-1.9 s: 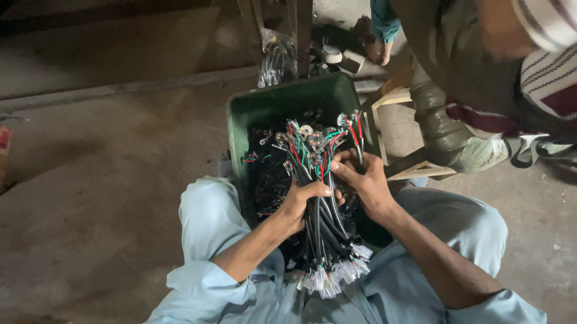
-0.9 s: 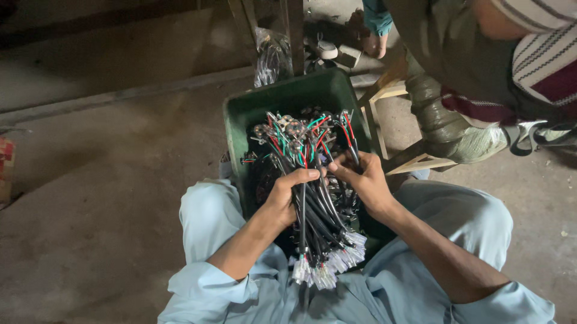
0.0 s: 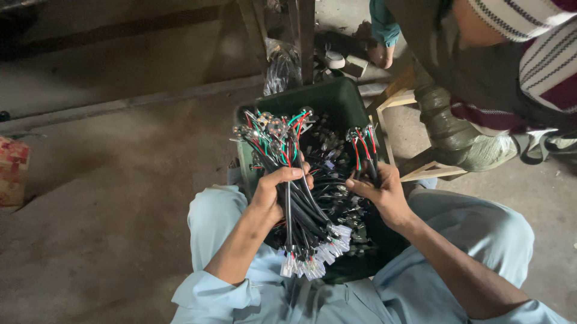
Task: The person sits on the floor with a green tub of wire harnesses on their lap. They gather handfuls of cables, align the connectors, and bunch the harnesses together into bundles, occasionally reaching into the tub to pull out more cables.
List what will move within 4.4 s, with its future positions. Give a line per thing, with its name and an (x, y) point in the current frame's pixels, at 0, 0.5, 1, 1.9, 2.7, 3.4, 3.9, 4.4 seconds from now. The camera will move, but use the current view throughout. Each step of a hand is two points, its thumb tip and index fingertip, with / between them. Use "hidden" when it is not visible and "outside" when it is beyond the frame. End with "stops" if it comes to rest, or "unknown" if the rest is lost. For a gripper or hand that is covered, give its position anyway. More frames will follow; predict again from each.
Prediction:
large bundle of black wire harnesses: (295, 193) (315, 202) (309, 194) (306, 194) (320, 194) (311, 191) (311, 197) (324, 213)
small bundle of black wire harnesses: (371, 174) (374, 172) (382, 167) (382, 169) (399, 164) (375, 168) (387, 163) (393, 165)
left hand: (296, 172)/(300, 158) (320, 180)/(328, 176) (309, 169)/(313, 156) (309, 174)/(315, 160) (329, 171)/(330, 163) (313, 168)/(319, 166) (323, 183)/(328, 172) (342, 203)/(345, 197)
right hand: (350, 182)/(357, 183) (355, 168)/(348, 170) (364, 162)/(365, 162) (370, 161)/(364, 169) (381, 153)/(381, 160) (346, 173)/(353, 177) (355, 170)/(364, 172) (366, 168)/(375, 168)

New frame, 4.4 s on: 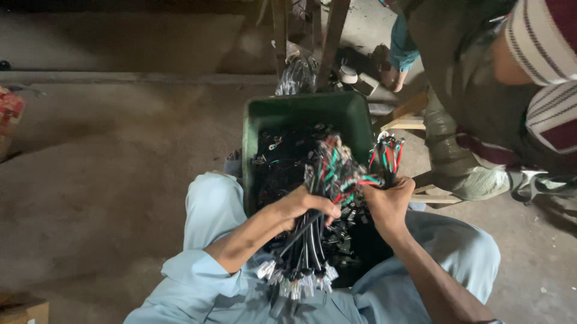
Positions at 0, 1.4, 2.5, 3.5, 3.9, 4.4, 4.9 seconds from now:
large bundle of black wire harnesses: (314, 216) (294, 201) (313, 204) (314, 205) (312, 204) (320, 200) (324, 205)
small bundle of black wire harnesses: (387, 183) (363, 182) (364, 188) (362, 190) (386, 178) (375, 185) (378, 183)
left hand: (333, 209)/(337, 204) (293, 181)/(308, 170) (328, 185)/(325, 178) (327, 185)/(326, 178) (321, 190)/(325, 178) (340, 189)/(336, 175) (340, 192)/(341, 184)
right hand: (361, 181)/(369, 182) (350, 177)/(346, 182) (337, 184)/(337, 182) (330, 195)/(334, 188) (381, 164)/(371, 172) (344, 184)/(349, 181) (365, 172)/(358, 173)

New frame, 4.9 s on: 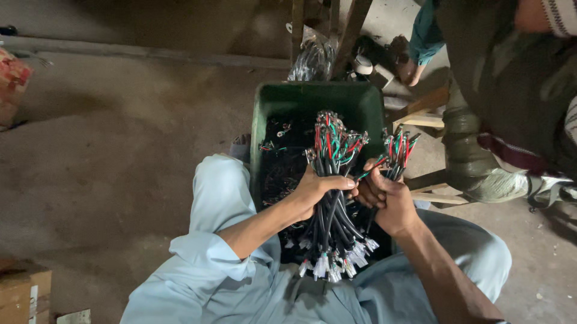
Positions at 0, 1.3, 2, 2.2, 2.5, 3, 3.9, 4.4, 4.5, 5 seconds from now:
large bundle of black wire harnesses: (333, 196) (329, 193) (330, 190) (327, 190) (327, 198) (333, 197) (297, 179) (266, 158) (283, 177) (319, 209)
small bundle of black wire harnesses: (390, 178) (378, 182) (378, 178) (378, 179) (386, 181) (386, 183) (419, 188) (422, 192) (421, 195) (384, 183)
left hand: (350, 185)/(351, 176) (350, 184)/(348, 168) (349, 183)/(347, 168) (348, 184)/(342, 171) (341, 189)/(345, 180) (351, 187)/(355, 180) (297, 158)/(306, 155) (274, 135)/(280, 122) (295, 152)/(296, 143) (326, 181)/(324, 184)
right hand: (378, 167)/(370, 167) (357, 176)/(359, 175) (358, 172)/(356, 173) (371, 164)/(365, 172) (394, 163)/(376, 176) (365, 174)/(363, 174) (399, 162)/(407, 169) (419, 159)/(419, 167) (430, 154)/(422, 165) (394, 144)/(387, 154)

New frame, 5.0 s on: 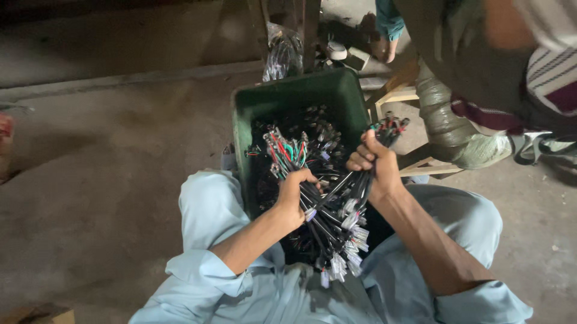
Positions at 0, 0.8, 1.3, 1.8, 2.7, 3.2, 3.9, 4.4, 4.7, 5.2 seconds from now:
large bundle of black wire harnesses: (312, 203) (310, 207) (308, 211) (311, 205) (314, 199) (317, 197) (311, 196) (311, 197) (312, 192) (310, 184)
small bundle of black wire harnesses: (370, 167) (364, 162) (382, 158) (376, 158) (384, 157) (373, 165) (363, 166) (372, 166) (380, 161) (411, 155)
left hand: (314, 175)/(313, 178) (309, 196)/(321, 178) (313, 199)/(328, 186) (322, 188)/(329, 182) (333, 183)/(329, 175) (335, 183)/(332, 175) (326, 182)/(323, 180) (330, 191)/(314, 166) (336, 186)/(325, 166) (324, 165)/(324, 161)
right hand: (373, 127)/(367, 137) (362, 127)/(358, 138) (350, 156)/(350, 151) (352, 157)/(353, 157) (358, 153)/(358, 151) (344, 167)/(342, 161) (347, 164)/(349, 169) (351, 160)/(355, 162) (358, 158)/(352, 149) (385, 144)/(383, 143)

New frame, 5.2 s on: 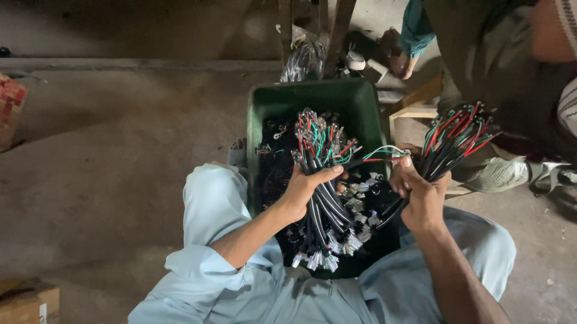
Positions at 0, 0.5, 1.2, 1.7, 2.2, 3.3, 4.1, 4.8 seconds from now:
small bundle of black wire harnesses: (429, 171) (394, 176) (402, 173) (414, 174) (384, 177) (394, 169) (412, 173) (431, 207)
left hand: (338, 172)/(338, 168) (333, 171)/(325, 158) (347, 190)/(332, 158) (352, 184)/(350, 177) (345, 185)/(342, 172) (344, 184)/(340, 170) (345, 181)/(343, 177) (355, 180)/(351, 163)
right hand: (403, 157)/(401, 156) (366, 174)/(369, 172) (372, 162)/(375, 161) (393, 167)/(396, 174) (357, 170)/(361, 173) (368, 166)/(366, 162) (381, 166)/(382, 165) (390, 190)/(398, 183)

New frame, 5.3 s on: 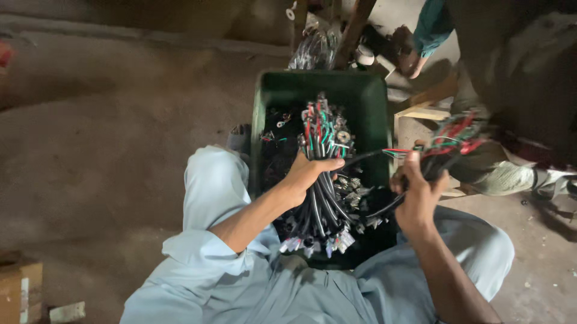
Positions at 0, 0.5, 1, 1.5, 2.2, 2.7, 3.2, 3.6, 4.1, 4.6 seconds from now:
large bundle of black wire harnesses: (318, 177) (323, 177) (320, 178) (311, 165) (320, 177) (321, 173) (319, 176) (328, 172) (325, 174) (328, 181)
small bundle of black wire harnesses: (427, 173) (410, 176) (401, 175) (387, 171) (390, 174) (415, 179) (389, 169) (393, 166) (423, 171) (395, 169)
left hand: (342, 164)/(336, 156) (342, 165)/(336, 155) (341, 164)/(335, 155) (324, 145)/(314, 136) (342, 174)/(341, 154) (333, 153)/(328, 146) (335, 166)/(329, 148) (347, 164)/(342, 147) (345, 167)/(346, 153) (353, 175)/(352, 163)
right hand: (414, 154)/(418, 153) (375, 165)/(382, 157) (376, 164)/(378, 170) (366, 165)/(372, 167) (382, 159)/(376, 164) (397, 171)/(404, 175) (361, 174)/(365, 165) (366, 164)/(369, 165) (392, 161)/(395, 163) (371, 161)/(374, 159)

